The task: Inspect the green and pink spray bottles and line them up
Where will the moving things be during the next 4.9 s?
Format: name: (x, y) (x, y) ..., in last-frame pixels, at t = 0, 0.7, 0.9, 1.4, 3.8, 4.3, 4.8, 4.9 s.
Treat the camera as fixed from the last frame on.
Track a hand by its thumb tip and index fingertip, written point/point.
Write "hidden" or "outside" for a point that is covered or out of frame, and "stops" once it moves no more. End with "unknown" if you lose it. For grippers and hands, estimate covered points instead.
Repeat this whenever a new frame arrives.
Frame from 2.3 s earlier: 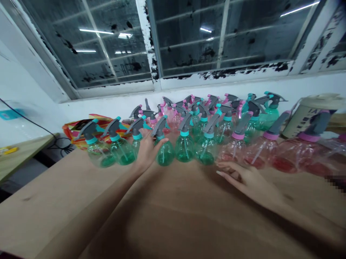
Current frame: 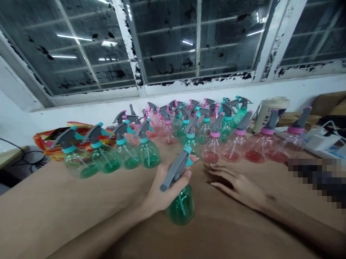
green spray bottle with grey trigger: (180, 193) (184, 182) (184, 181) (185, 178) (183, 178) stops
left hand: (190, 172)/(195, 161) (193, 162)/(197, 156) (194, 164)/(199, 150) (195, 163)/(201, 147) (192, 162)/(196, 154) (191, 162)/(196, 150) (191, 164)/(195, 153) (190, 163)/(194, 155)

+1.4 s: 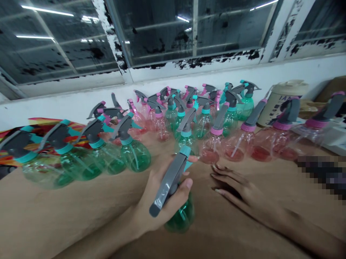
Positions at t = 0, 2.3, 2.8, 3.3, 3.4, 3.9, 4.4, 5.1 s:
left hand: (190, 180)/(199, 156) (186, 179)/(192, 167) (186, 179)/(193, 160) (185, 180)/(191, 164) (184, 180)/(190, 167) (186, 179)/(193, 166) (186, 181)/(193, 159) (186, 178)/(190, 168)

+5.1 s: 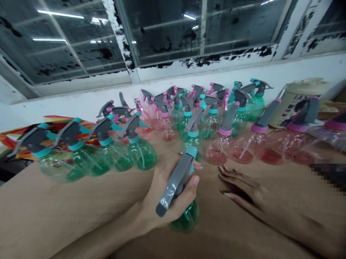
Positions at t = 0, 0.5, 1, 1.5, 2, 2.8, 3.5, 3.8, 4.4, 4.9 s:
green spray bottle with grey trigger: (182, 201) (183, 200) (182, 200) (185, 199) (169, 170) (166, 147) stops
green spray bottle with grey trigger: (193, 140) (193, 140) (193, 140) (193, 140) (193, 140) (193, 140) (193, 149) (188, 180) (180, 232) (185, 211)
left hand: (194, 178)/(198, 167) (198, 181)/(201, 162) (200, 185)/(193, 164) (185, 199)/(184, 179) (170, 166)/(166, 160) (166, 141)/(164, 138) (160, 191)/(162, 168) (179, 197)/(169, 162) (191, 212)/(196, 173) (205, 191)/(208, 172)
right hand: (230, 195)/(221, 175) (229, 195)/(220, 174) (229, 196)/(219, 175) (228, 196)/(219, 174) (229, 196)/(219, 178) (197, 149)/(202, 136) (185, 150)/(199, 142) (181, 191)/(195, 168) (213, 236)/(205, 192) (225, 200)/(216, 175)

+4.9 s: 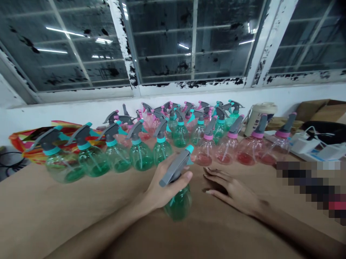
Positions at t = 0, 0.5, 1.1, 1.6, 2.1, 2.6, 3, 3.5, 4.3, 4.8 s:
left hand: (191, 174)/(194, 162) (189, 173)/(191, 168) (184, 174)/(191, 160) (184, 177)/(192, 164) (187, 172)/(194, 166) (186, 171)/(189, 169) (187, 171)/(190, 160) (187, 172)/(191, 161) (185, 170)/(187, 171) (184, 173)/(189, 163)

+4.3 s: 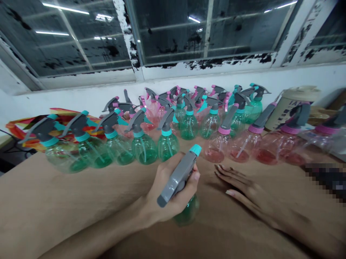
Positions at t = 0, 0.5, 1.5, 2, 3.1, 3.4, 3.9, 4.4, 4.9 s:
green spray bottle with grey trigger: (183, 196) (186, 194) (186, 194) (185, 194) (186, 193) (186, 194) (188, 196) (192, 202) (191, 199)
left hand: (196, 173)/(197, 174) (194, 177)/(200, 164) (199, 176)/(202, 165) (199, 175)/(202, 166) (198, 174)/(200, 158) (198, 173)/(202, 168) (201, 176)/(202, 158) (196, 178)/(192, 152) (187, 188)/(183, 172)
right hand: (227, 193)/(217, 173) (227, 193)/(217, 172) (225, 195)/(217, 172) (225, 196)/(217, 171) (225, 195)/(217, 172) (225, 196)/(217, 172) (224, 195)/(217, 171) (224, 194)/(216, 171) (240, 165)/(232, 159)

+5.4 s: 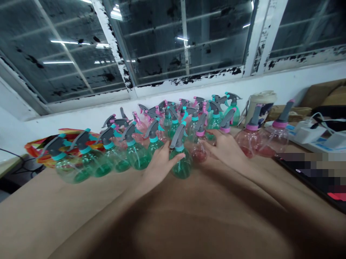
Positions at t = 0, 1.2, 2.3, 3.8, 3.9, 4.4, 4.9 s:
green spray bottle with grey trigger: (181, 157) (177, 144) (179, 143) stops
pink spray bottle with grey trigger: (200, 143) (203, 159) (164, 192) (169, 181) stops
left hand: (185, 153)/(178, 143) (176, 152)/(170, 140) (166, 175)/(171, 167) (173, 167)/(178, 164) (174, 167)/(179, 163) (176, 164)/(178, 161) unknown
right hand: (203, 139)/(205, 131) (198, 158)/(208, 151) (189, 201)/(186, 177) (202, 188)/(196, 171) stops

